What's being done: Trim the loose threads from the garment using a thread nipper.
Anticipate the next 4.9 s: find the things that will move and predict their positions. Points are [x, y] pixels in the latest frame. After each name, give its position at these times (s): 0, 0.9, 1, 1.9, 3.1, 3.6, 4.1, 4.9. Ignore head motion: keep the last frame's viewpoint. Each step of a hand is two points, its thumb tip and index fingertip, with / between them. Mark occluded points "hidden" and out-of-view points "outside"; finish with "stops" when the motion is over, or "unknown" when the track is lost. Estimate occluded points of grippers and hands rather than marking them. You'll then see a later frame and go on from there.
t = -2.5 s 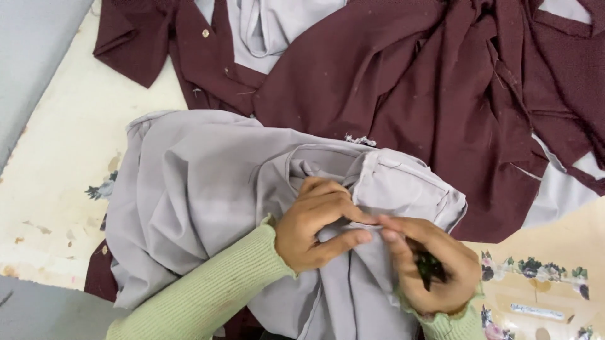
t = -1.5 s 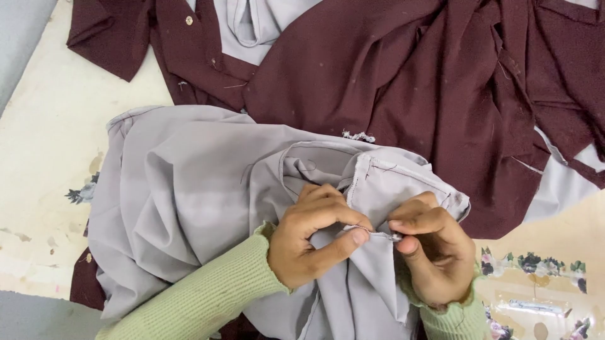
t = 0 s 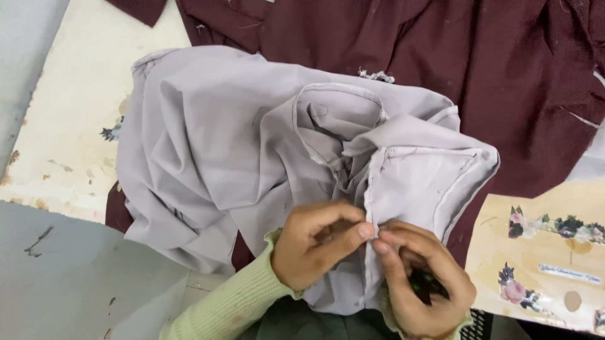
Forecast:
maroon and grey garment: [293, 170] [288, 160] [289, 158] [280, 174] [312, 142] [308, 141] [285, 151] [293, 154]
green thread nipper: [425, 283] [460, 274] [463, 271] [477, 97] [509, 142] [472, 130] [473, 131] hidden
left hand: [370, 231]/[370, 234] [350, 205]/[352, 214] [334, 196]/[338, 203] [359, 208]/[314, 115] [426, 150]/[437, 119] [424, 161]/[447, 107] [384, 147]/[398, 126] [372, 173]/[389, 97]
right hand: [377, 244]/[383, 236] [422, 229]/[421, 226] [427, 230]/[428, 225] [485, 45]/[489, 23] [497, 133]/[489, 113] [457, 129]/[457, 116] [447, 119]/[461, 119] [554, 95]/[550, 116]

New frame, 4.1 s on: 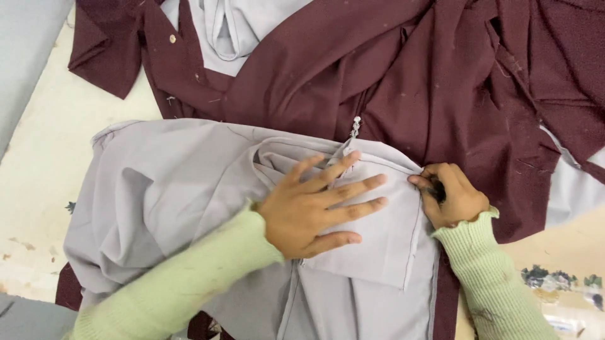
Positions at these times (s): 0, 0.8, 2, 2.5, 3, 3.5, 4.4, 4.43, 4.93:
maroon and grey garment: [255, 217] [262, 220] [277, 227] [276, 224] [273, 228] [275, 225] [272, 226] [273, 226] [263, 226]
green thread nipper: [435, 189] hidden [478, 332] [467, 338] [465, 326] [434, 304] [442, 312] [443, 313] outside
left hand: [348, 219]/[361, 196] [342, 234]/[353, 164] [386, 277]/[407, 244] [401, 275]/[396, 270] [395, 281]/[393, 279] [395, 291]/[390, 286] [395, 288]/[385, 288] [395, 288]/[384, 288] outside
right hand: [411, 177]/[423, 177] [502, 159]/[501, 178] [455, 305]/[451, 295] [431, 301]/[442, 296] [443, 308]/[449, 282] [424, 308]/[419, 288] [419, 309]/[423, 299] [420, 307]/[423, 298] [441, 328]/[487, 309]

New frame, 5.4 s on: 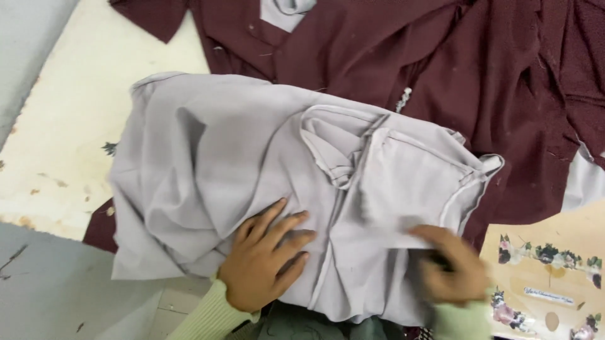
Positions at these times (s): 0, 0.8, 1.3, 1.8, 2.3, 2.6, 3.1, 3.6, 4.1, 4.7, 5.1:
maroon and grey garment: [288, 194] [330, 206] [349, 194] [372, 171] [341, 168] [341, 197] [437, 331] [334, 144] [389, 154] [362, 133] [355, 91]
green thread nipper: [437, 262] [547, 161] [437, 292] [462, 256] [572, 192] [564, 190] outside [509, 208] [447, 225] [388, 241] [416, 197]
left hand: [308, 255]/[314, 237] [336, 246]/[343, 243] [363, 121]/[372, 134] [408, 151]/[398, 136] [410, 148]/[404, 133] [402, 132]/[395, 124] outside unknown
right hand: [452, 253]/[434, 226] [530, 135]/[529, 141] [421, 269]/[420, 258] [440, 234]/[440, 227] [559, 168]/[547, 164] [540, 155]/[514, 193] outside [539, 231]/[536, 193] outside [383, 238]/[367, 222] [394, 183]/[391, 175]

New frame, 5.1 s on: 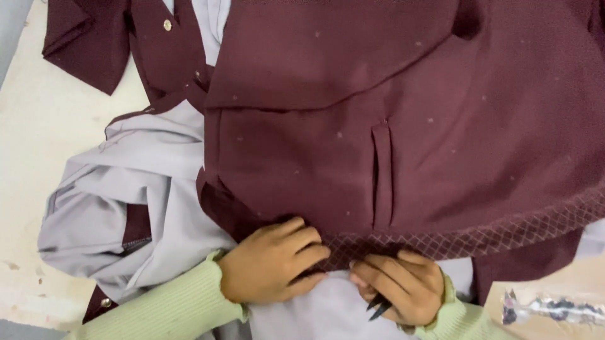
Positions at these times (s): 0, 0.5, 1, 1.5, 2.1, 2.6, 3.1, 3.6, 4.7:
maroon and grey garment: [312, 161] [306, 165] [294, 285] [303, 198] [293, 192] [284, 190] [277, 188] stops
green thread nipper: [382, 302] [381, 292] outside [350, 207] [402, 214] [374, 270] [461, 270] [385, 226] [406, 261]
left hand: [328, 276]/[326, 252] [322, 269]/[311, 261] [298, 304]/[321, 298] [333, 223]/[334, 190] [342, 251]/[328, 244] [313, 216]/[320, 236] [311, 217]/[333, 233] [318, 220]/[333, 229] [316, 222]/[334, 220]
right hand: [356, 282]/[355, 267] [333, 297]/[350, 268] outside [345, 200]/[342, 191] [368, 199]/[372, 198] [334, 251]/[340, 231] [418, 268]/[414, 244] [386, 234]/[380, 201] [366, 224]/[382, 228]

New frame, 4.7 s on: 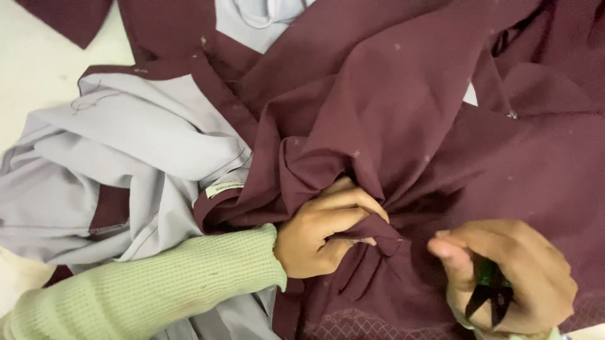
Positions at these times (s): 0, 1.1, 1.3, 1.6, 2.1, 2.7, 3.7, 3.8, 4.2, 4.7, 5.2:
maroon and grey garment: [312, 184] [313, 183] [312, 183] [312, 183] [310, 184] [313, 187] [308, 187] [309, 188] [306, 187] [337, 241] [352, 280]
green thread nipper: [489, 286] [442, 236] [442, 241] [439, 242] [478, 246] [539, 276] [445, 248] [451, 241] [452, 240] [475, 227] outside
left hand: [361, 228]/[384, 227] [353, 224]/[392, 240] [355, 224]/[390, 239] [358, 222]/[388, 238] [354, 225]/[381, 238] [365, 228]/[390, 231] [362, 235]/[367, 242] [363, 235]/[376, 239] [363, 232]/[373, 239] [389, 215]/[392, 209] outside
right hand: [434, 236]/[448, 241] [422, 241]/[418, 230] [420, 240]/[420, 238] [419, 238]/[416, 236] [431, 249]/[429, 239] [517, 217]/[494, 222] [428, 270]/[440, 207] [410, 243]/[417, 218] [413, 229]/[403, 229] [446, 199]/[460, 195] outside

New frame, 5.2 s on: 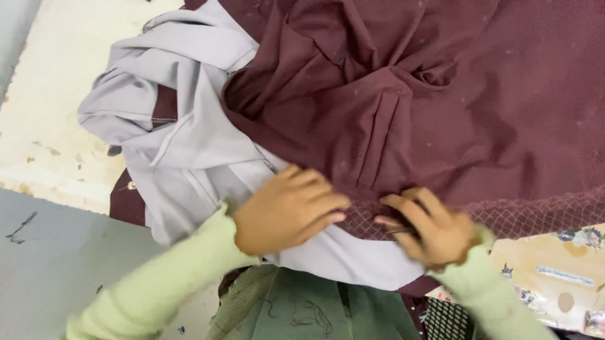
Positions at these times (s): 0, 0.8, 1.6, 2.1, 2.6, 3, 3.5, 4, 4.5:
maroon and grey garment: [345, 137] [346, 157] [354, 156] [359, 157] [349, 157] [339, 158] [337, 153] [321, 153] [305, 164]
green thread nipper: [406, 227] [433, 326] [469, 283] [429, 287] [445, 262] [506, 238] [442, 282] [417, 277] [335, 330]
left hand: [342, 222]/[348, 206] [359, 246]/[320, 269] [370, 254]/[345, 276] [374, 266]/[351, 282] [359, 255]/[334, 276] [341, 248]/[330, 244] [333, 249]/[316, 254] [308, 246]/[310, 211] [288, 258]/[288, 216]
right hand: [383, 224]/[386, 197] [400, 302]/[396, 282] [444, 259]/[440, 257] [410, 260]/[408, 268] [425, 260]/[429, 243] [455, 203]/[450, 210] [402, 250]/[400, 244] [383, 249]/[380, 246] [314, 279]/[323, 289]

